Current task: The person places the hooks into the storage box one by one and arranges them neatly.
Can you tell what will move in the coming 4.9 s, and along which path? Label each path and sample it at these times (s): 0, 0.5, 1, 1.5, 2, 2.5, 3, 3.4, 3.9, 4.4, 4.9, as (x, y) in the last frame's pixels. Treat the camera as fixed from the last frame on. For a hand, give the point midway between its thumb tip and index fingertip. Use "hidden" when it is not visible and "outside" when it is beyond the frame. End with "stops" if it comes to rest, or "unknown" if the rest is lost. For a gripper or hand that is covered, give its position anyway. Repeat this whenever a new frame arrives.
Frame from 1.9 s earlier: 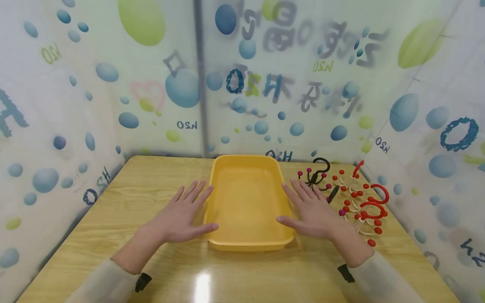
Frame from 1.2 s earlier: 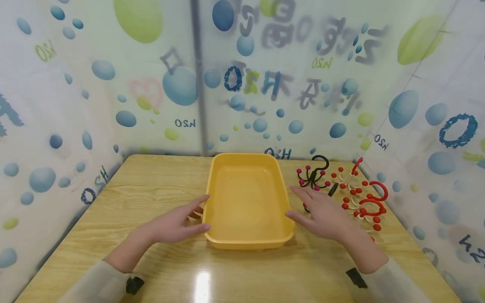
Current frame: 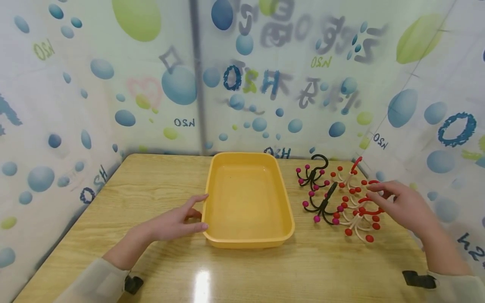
cream multi-prong hanger with red hook and beads: (358, 217) (358, 217) (358, 217) (363, 215) (349, 219) (322, 216) (298, 200) (274, 188) (248, 182) (237, 176) (232, 172)
right hand: (362, 193) (370, 205) (370, 205) (375, 201) (361, 203) (334, 199) (304, 182) (278, 169) (249, 165) (239, 160) (234, 156)

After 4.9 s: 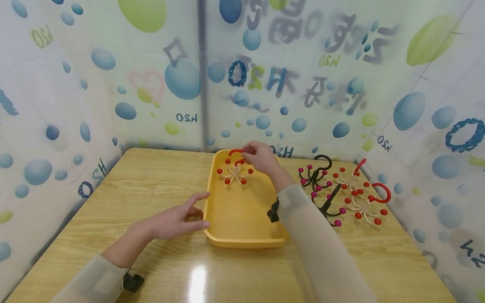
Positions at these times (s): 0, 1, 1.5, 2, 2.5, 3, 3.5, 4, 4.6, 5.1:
right hand: (237, 154) (242, 150) (263, 144) (302, 155) (329, 176) (332, 184) (331, 186) (331, 188) (330, 188) (332, 176)

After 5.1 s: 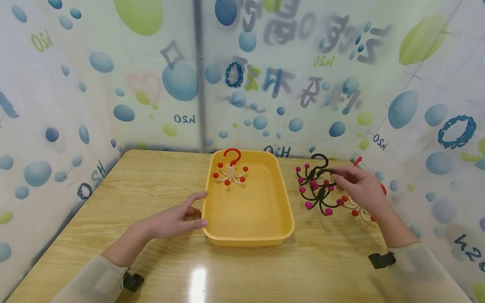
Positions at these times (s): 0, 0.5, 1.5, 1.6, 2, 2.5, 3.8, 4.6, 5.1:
black multi-prong hanger with pink beads: (321, 194) (300, 178) (258, 167) stops
right hand: (328, 174) (305, 157) (261, 149) (260, 150) (260, 153) (262, 153) (331, 162) (377, 175) (379, 187)

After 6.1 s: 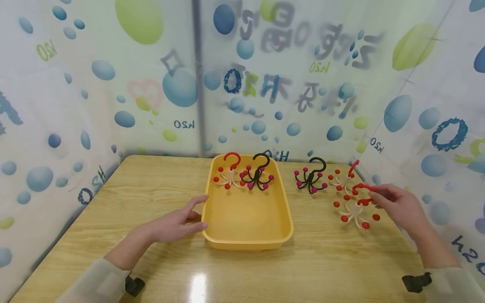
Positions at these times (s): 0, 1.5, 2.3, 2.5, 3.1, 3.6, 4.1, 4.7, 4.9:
cream multi-prong hanger with red hook and beads: (357, 209) (257, 197) (234, 192) stops
right hand: (365, 191) (261, 180) (236, 177) (235, 177) (236, 176) (256, 180) (289, 186) (329, 190) (341, 188)

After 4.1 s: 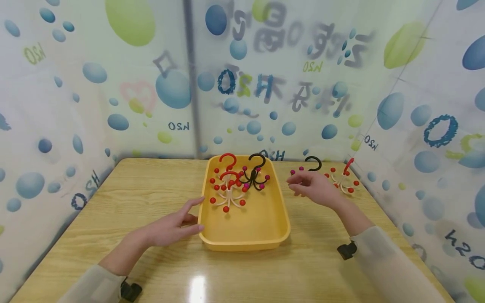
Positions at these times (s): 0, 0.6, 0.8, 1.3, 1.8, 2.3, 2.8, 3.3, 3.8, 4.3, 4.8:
cream multi-prong hanger with red hook and beads: (342, 178) (342, 178) (342, 178) (342, 178) (341, 177) (342, 178) (345, 179) (349, 187) (320, 191) (283, 186) (264, 182)
right hand: (285, 186) (325, 189) (336, 186) (345, 168) (345, 160) (349, 162) (357, 163) (360, 167) (331, 171) (290, 165) (266, 163)

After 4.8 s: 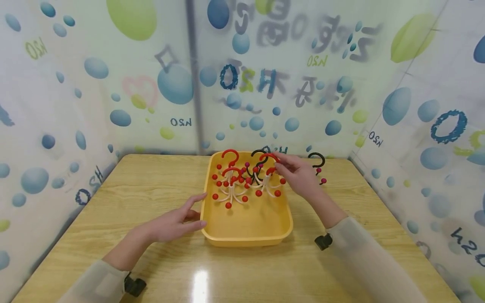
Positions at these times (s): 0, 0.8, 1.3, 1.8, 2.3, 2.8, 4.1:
cream multi-prong hanger with red hook and beads: (267, 178) (258, 188) stops
right hand: (269, 159) (259, 168) (265, 171) (265, 171) (267, 171) (279, 174) (320, 159)

